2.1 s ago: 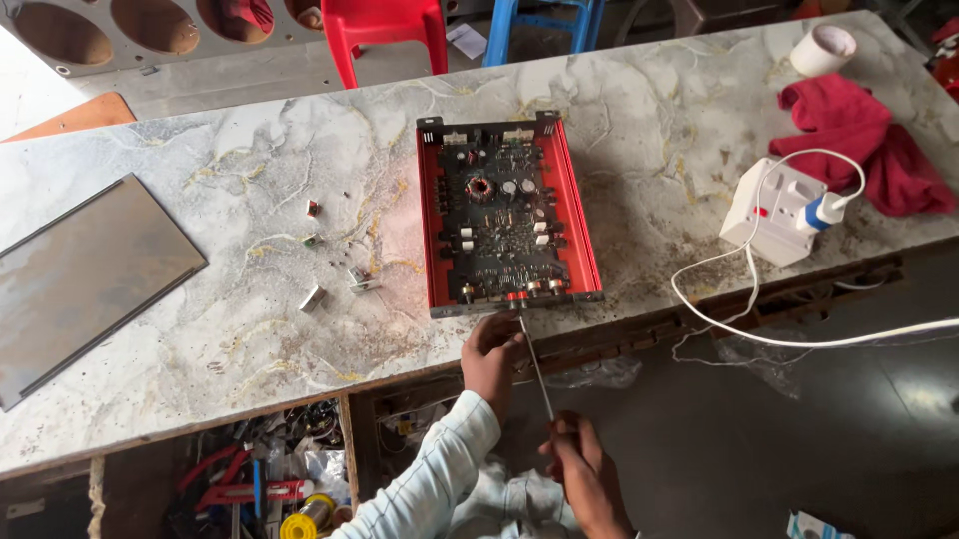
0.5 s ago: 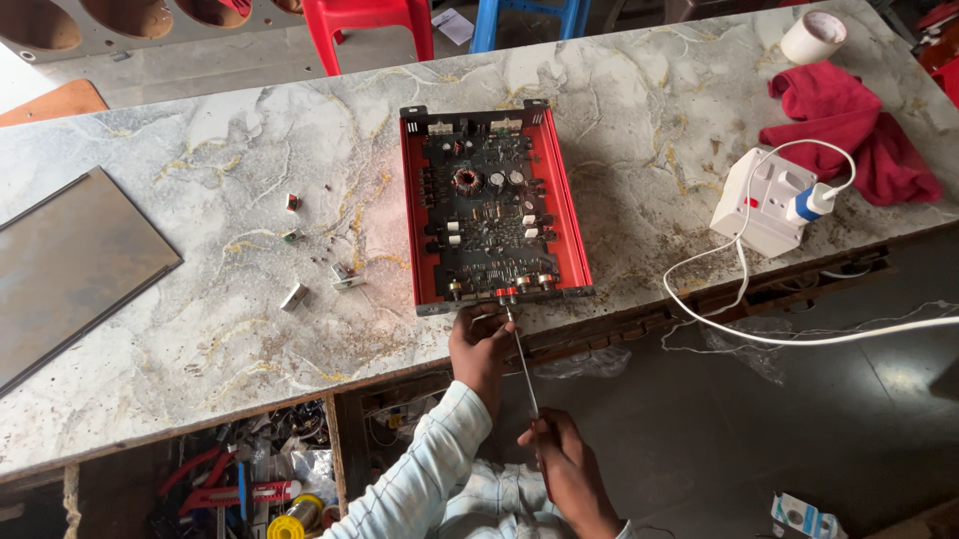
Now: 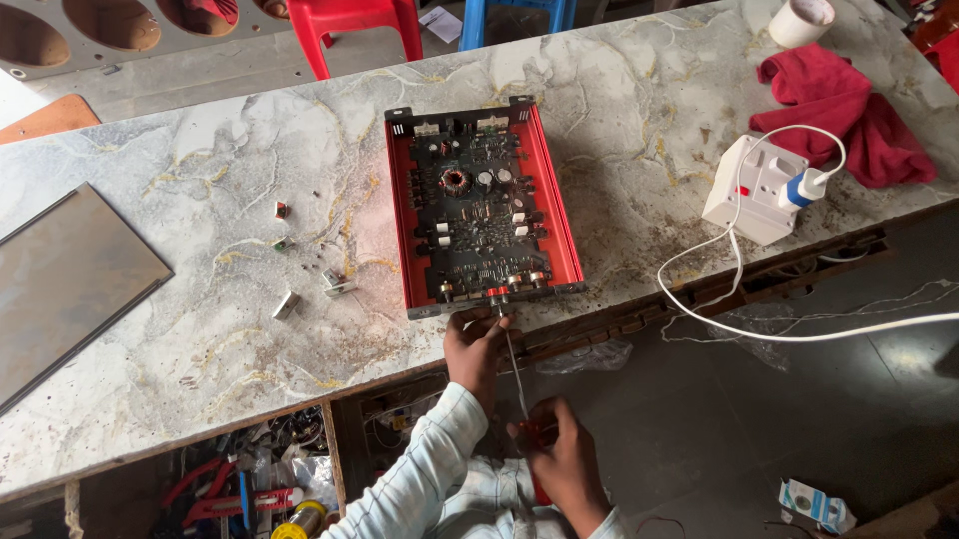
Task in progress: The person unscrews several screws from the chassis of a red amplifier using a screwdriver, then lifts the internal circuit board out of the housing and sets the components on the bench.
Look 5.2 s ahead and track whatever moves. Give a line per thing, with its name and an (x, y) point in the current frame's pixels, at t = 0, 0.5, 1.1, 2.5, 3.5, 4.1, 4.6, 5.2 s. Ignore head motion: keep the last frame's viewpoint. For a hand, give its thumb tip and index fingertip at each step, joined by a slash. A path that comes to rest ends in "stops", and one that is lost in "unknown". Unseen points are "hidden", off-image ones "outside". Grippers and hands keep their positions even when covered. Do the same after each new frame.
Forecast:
red-handled screwdriver: (524, 410) (526, 406) (529, 405) (526, 403) (507, 407) (525, 401) (515, 403) (532, 432)
left hand: (504, 320)/(487, 312) (501, 316)/(494, 310) (499, 320)/(493, 313) (493, 328)/(490, 313) (491, 324)/(485, 312) (491, 324)/(487, 311) (489, 327)/(488, 313) (467, 339)/(468, 327)
right hand: (517, 429)/(533, 418) (512, 427)/(530, 422) (531, 406)/(523, 415) (521, 406)/(513, 411) (507, 402)/(490, 410) (523, 388)/(520, 406) (508, 398)/(512, 406) (535, 437)/(540, 445)

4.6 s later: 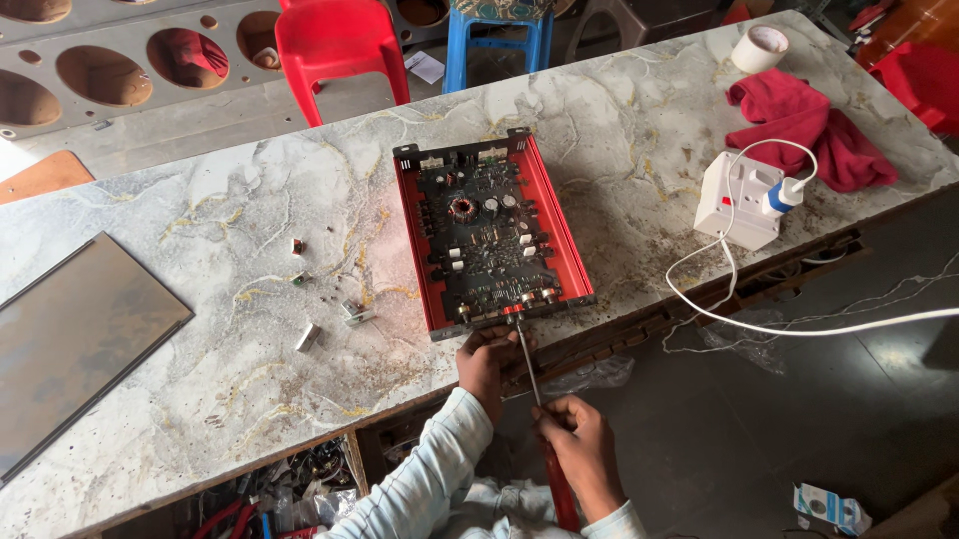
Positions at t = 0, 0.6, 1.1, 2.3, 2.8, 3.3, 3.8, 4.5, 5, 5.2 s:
red amplifier chassis with circuit board: (489, 232) (489, 232) (489, 232) (493, 209) (532, 210) (521, 209) (483, 182) (480, 209) (473, 237) (480, 252)
red-handled screwdriver: (542, 418) (559, 446) (567, 405) (640, 349) (641, 371) (641, 394) (634, 460) (569, 406) (573, 414) (520, 417)
left hand: (510, 344)/(507, 331) (491, 358)/(489, 347) (386, 341)/(373, 338) (430, 204)/(427, 194) (496, 171)/(501, 167) (476, 184)/(480, 175) (540, 187)/(554, 181) (494, 287)/(513, 272) (391, 318)/(408, 283) (411, 332)/(431, 298)
right hand: (536, 413)/(540, 421) (562, 451)/(568, 459) (572, 415)/(569, 397) (679, 350)/(645, 355) unknown

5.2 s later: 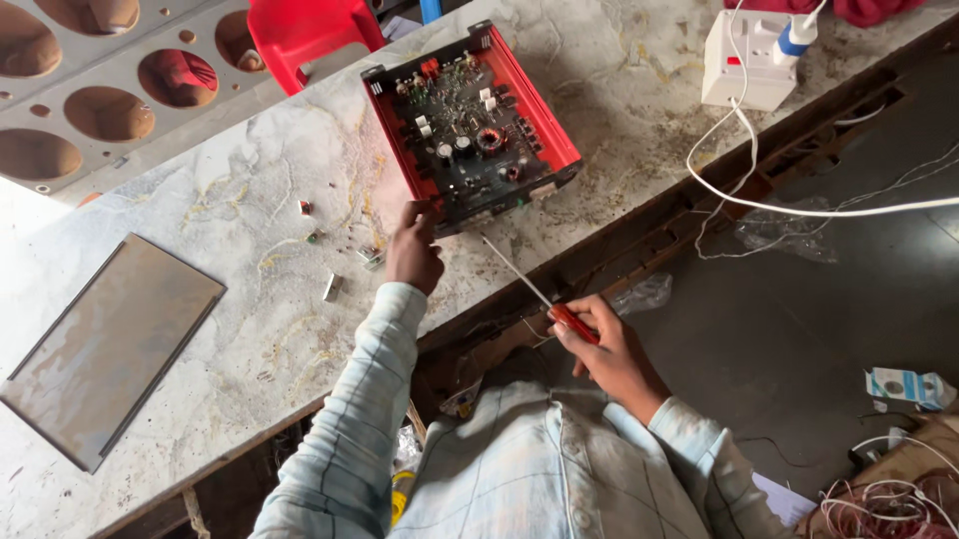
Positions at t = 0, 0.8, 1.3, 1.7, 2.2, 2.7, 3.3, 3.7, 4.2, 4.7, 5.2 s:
red-handled screwdriver: (545, 301) (528, 304) (527, 318) (529, 331) (534, 327) (534, 319) (537, 312) (548, 317) (555, 321) (557, 313) (553, 321)
left hand: (429, 249)/(441, 212) (455, 237)/(451, 209) (464, 239)/(460, 221) (460, 246)/(465, 222) (457, 245)/(467, 216) (459, 243)/(469, 216) (457, 250)/(470, 217) (468, 257)/(475, 219) (469, 263)/(476, 223) stops
right hand: (560, 326)/(565, 314) (541, 331)/(546, 320) (537, 353)/(545, 331) (548, 336)/(532, 350) (548, 331)/(542, 350) (544, 328)/(544, 342) (541, 322)/(556, 336) (572, 319)/(560, 325) (578, 317)/(567, 337) (554, 326)/(575, 333) (585, 327)/(555, 341)

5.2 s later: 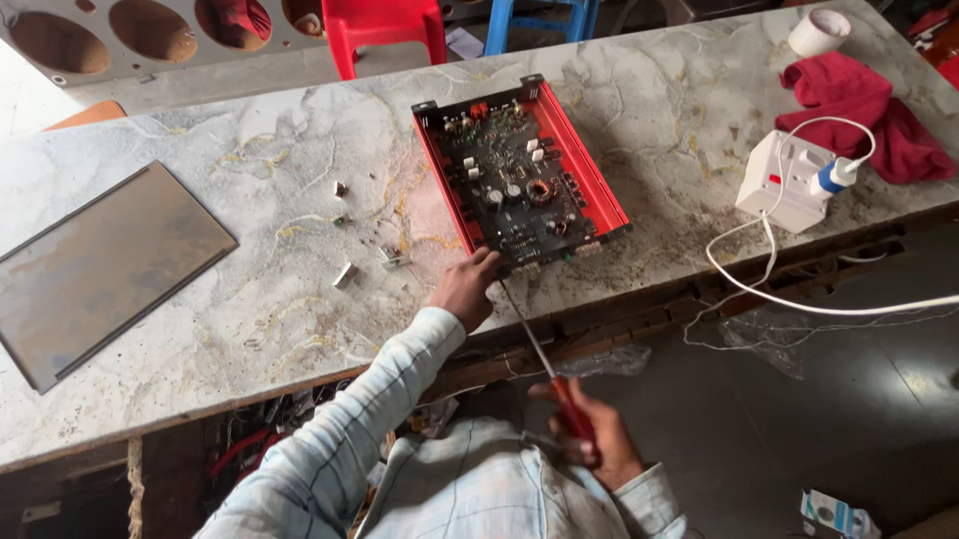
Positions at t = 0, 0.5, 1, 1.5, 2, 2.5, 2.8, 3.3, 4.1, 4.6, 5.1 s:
red-handled screwdriver: (550, 371) (561, 354) (548, 360) (549, 360) (543, 364) (527, 370) (538, 366) (537, 377) stops
left hand: (481, 294)/(500, 264) (483, 284)/(498, 255) (480, 281)/(496, 251) (478, 285)/(496, 250) (488, 309)/(486, 280) (492, 290)/(493, 281) (494, 289)/(498, 285) (499, 283)/(494, 292) (489, 290)/(483, 263) (485, 283)/(489, 274) (479, 282)/(489, 271)
right hand: (580, 385)/(547, 391) (599, 367)/(570, 384) (572, 379)/(562, 378) (572, 379)/(558, 383) (549, 387)/(558, 395) (528, 397)/(535, 391) (534, 401)/(550, 389) (536, 400)/(546, 387) (548, 404)/(554, 392) stops

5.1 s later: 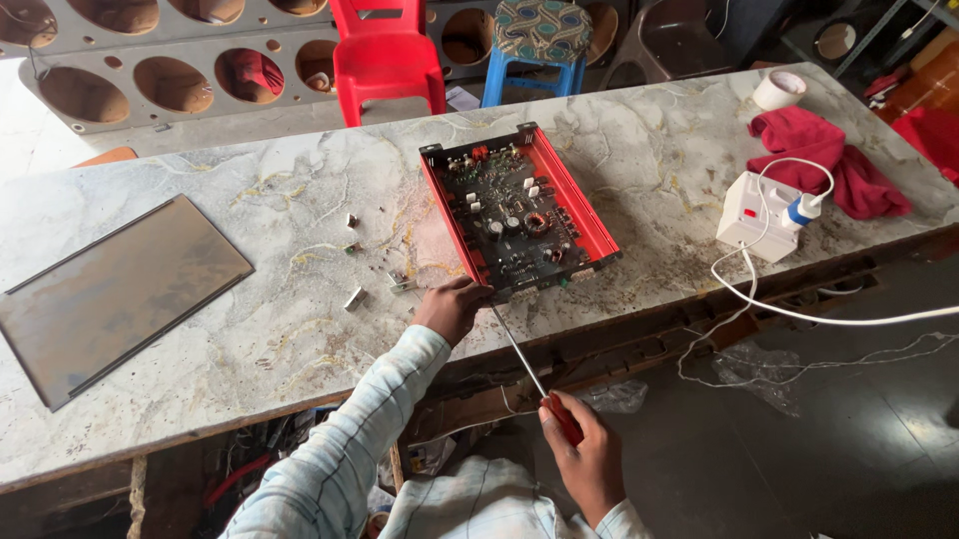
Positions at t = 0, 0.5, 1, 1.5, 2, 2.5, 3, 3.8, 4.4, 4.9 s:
red-handled screwdriver: (539, 386) (534, 386) (535, 381) (532, 384) (538, 382) (545, 386) (556, 387) (559, 403) (542, 398) (540, 397)
left hand: (480, 299)/(490, 290) (482, 298)/(489, 290) (476, 299)/(490, 290) (484, 297)/(487, 291) (483, 296)/(486, 289) (487, 300)/(496, 294) (493, 304)/(500, 297) (496, 310)/(502, 305) (490, 310)/(497, 298) (489, 313)/(482, 307)
right hand: (544, 412)/(553, 395) (540, 413)/(547, 399) (539, 405)/(546, 393) (538, 405)/(539, 400) (538, 405)/(542, 392) (553, 407)/(552, 412) (559, 413)/(570, 391) (591, 411)/(569, 420) (554, 409)/(560, 423) (555, 421)/(554, 422)

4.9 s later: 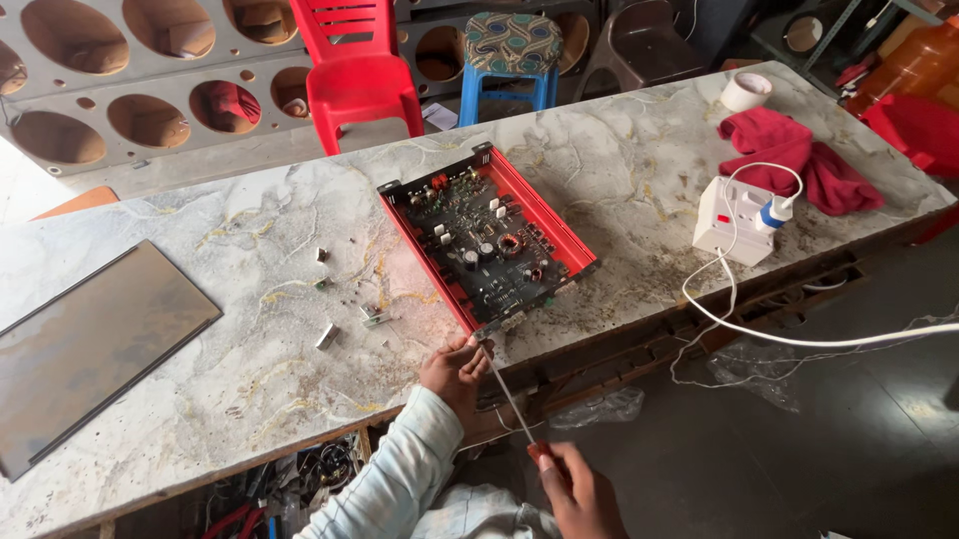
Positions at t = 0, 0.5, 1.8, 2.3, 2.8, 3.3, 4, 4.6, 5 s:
red amplifier chassis with circuit board: (482, 240) (482, 240) (482, 240) (483, 233) (468, 233) (463, 221) (459, 221) stops
red-handled screwdriver: (527, 433) (533, 424) (602, 405) (648, 377) (813, 382) (807, 399) (574, 402) (565, 398) (558, 404)
left hand: (470, 346)/(463, 339) (467, 341)/(467, 330) (378, 370)/(379, 356) (493, 352)/(486, 320) (402, 329)/(413, 309) (418, 312)/(399, 281) (508, 309)/(510, 290) (526, 303)/(516, 297) (528, 302)/(516, 294)
right hand: (545, 459)/(544, 458) (538, 456)/(553, 435) (609, 434)/(608, 430) (659, 399)/(661, 402) (805, 402)/(804, 412) (791, 422)/(806, 430) (579, 421)/(580, 434) (570, 419)/(568, 431) (563, 418)/(555, 427)

